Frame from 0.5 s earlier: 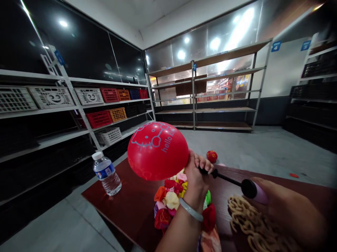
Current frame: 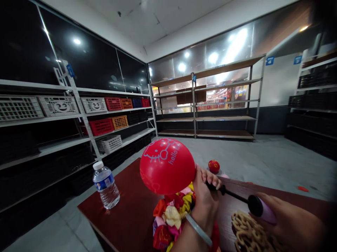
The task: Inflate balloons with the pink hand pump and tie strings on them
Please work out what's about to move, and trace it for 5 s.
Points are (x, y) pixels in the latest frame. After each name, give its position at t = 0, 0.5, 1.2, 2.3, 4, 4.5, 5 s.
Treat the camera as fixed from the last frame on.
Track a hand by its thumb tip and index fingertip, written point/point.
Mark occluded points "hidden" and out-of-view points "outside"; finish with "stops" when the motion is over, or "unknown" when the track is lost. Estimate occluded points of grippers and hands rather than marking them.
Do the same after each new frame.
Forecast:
red Hello Kitty balloon: (167, 166) (174, 168) (172, 170) (168, 168) (183, 157) (258, 162) (279, 157)
pink hand pump: (269, 212) (271, 216) (289, 216) (286, 216) outside outside outside
left hand: (197, 164)/(205, 181) (207, 168)/(216, 186) (206, 167)/(211, 183) (198, 164)/(207, 181) (214, 165)/(215, 181) unknown
right hand: (255, 215)/(252, 196) (252, 213)/(246, 193) (263, 212)/(258, 194) (262, 213)/(259, 194) outside (254, 214)/(242, 196) (268, 202)/(261, 197)

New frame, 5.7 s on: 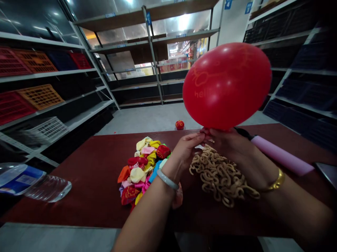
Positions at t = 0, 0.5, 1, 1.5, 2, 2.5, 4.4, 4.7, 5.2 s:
red Hello Kitty balloon: (227, 86) (192, 100) (197, 108) (194, 111) (175, 113) (176, 107) (192, 95) (184, 104) (208, 104)
short tan string: hidden hidden hidden (220, 144) (201, 130) (182, 131) (181, 137) (185, 133) (187, 136)
left hand: (205, 137)/(207, 139) (198, 131)/(200, 139) (185, 128)/(186, 131) (181, 126)/(184, 129) (178, 125)/(182, 128) (177, 124)/(179, 129) (184, 134)/(179, 136) (188, 128)/(186, 136) (189, 129)/(190, 132)
right hand: (209, 131)/(209, 128) (207, 139)/(205, 142) (218, 167)/(222, 167) (215, 142)/(219, 142) (208, 126)/(207, 122) (184, 130)/(187, 132) (182, 133)/(183, 137) (192, 135)/(192, 139) (189, 141)/(185, 140)

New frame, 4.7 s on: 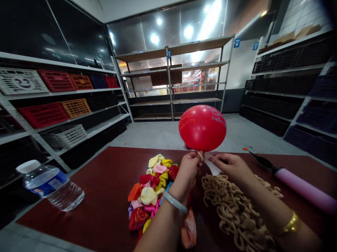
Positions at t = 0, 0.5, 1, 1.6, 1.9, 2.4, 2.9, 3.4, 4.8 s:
red Hello Kitty balloon: (203, 128) (231, 130) (217, 139) (217, 141) (210, 135) (209, 139) (209, 138) (220, 134) (209, 126)
short tan string: (202, 156) (205, 160) (208, 159) (210, 160) (213, 160) (216, 159) (218, 159) (212, 159) (214, 163)
left hand: (206, 152)/(204, 160) (207, 153)/(207, 156) (210, 154)/(212, 157) (209, 158)/(213, 160) (209, 160)/(212, 163) (212, 158)/(217, 157) (215, 161)/(220, 161) (213, 158)/(216, 161) (214, 161)/(215, 170)
right hand: (210, 159)/(208, 163) (208, 166)/(203, 165) (212, 163)/(208, 157) (211, 161)/(211, 160) (212, 160)/(212, 162) (216, 158)/(218, 160) (217, 158)/(218, 159) (215, 162)/(212, 159) (219, 165)/(220, 163)

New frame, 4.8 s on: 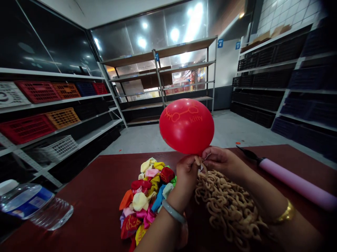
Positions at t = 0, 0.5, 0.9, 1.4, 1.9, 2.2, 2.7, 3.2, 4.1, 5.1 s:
red Hello Kitty balloon: (186, 127) (189, 128) (187, 134) (191, 127) (185, 125) (183, 124) (181, 148) stops
short tan string: (200, 161) (208, 156) (210, 155) (203, 154) (191, 137) (186, 131) hidden hidden hidden hidden
small red balloon: hidden hidden hidden hidden hidden (173, 200) (173, 200) (173, 206) (202, 163) (213, 163)
left hand: (200, 159)/(201, 168) (204, 161)/(207, 164) (207, 162)/(211, 166) (205, 162)/(207, 163) (179, 147)/(186, 152) (171, 145)/(178, 149) (158, 143)/(167, 145) (160, 143)/(169, 146) (206, 163)/(205, 157) (220, 176)/(219, 177)
right hand: (202, 163)/(204, 161) (210, 147)/(211, 149) (211, 144)/(213, 146) (201, 151)/(200, 155) unknown

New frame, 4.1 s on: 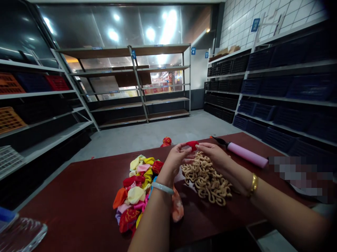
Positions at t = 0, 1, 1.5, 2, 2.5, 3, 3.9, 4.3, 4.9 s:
pink hand pump: (243, 153) (243, 153) (243, 153) (236, 148) (214, 137) (197, 153) stops
small red balloon: (192, 146) (200, 145) (199, 145) (177, 140) (149, 146) (151, 145) (161, 141) (162, 139) (164, 140)
left hand: (193, 148)/(191, 146) (204, 155)/(203, 158) (202, 152)/(203, 155) (178, 140)/(179, 140) (151, 142)/(152, 141) (155, 140)/(157, 140) (168, 138)/(167, 139) (165, 138)/(167, 138) (172, 139)/(171, 140)
right hand: (195, 147)/(194, 147) (197, 142)/(197, 145) (198, 143)/(197, 146) (223, 145)/(224, 141) (211, 141)/(209, 131) (193, 154)/(188, 142) (194, 155)/(189, 142) (194, 154)/(189, 140) (196, 152)/(190, 140)

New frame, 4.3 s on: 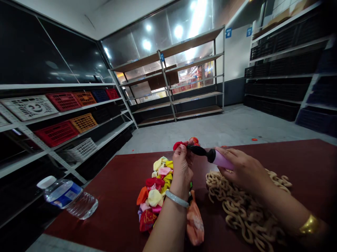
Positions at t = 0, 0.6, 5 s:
small red balloon: (179, 146) (181, 147) (148, 160)
left hand: (184, 143)/(186, 143) (192, 145)/(192, 145) (164, 149)/(174, 161)

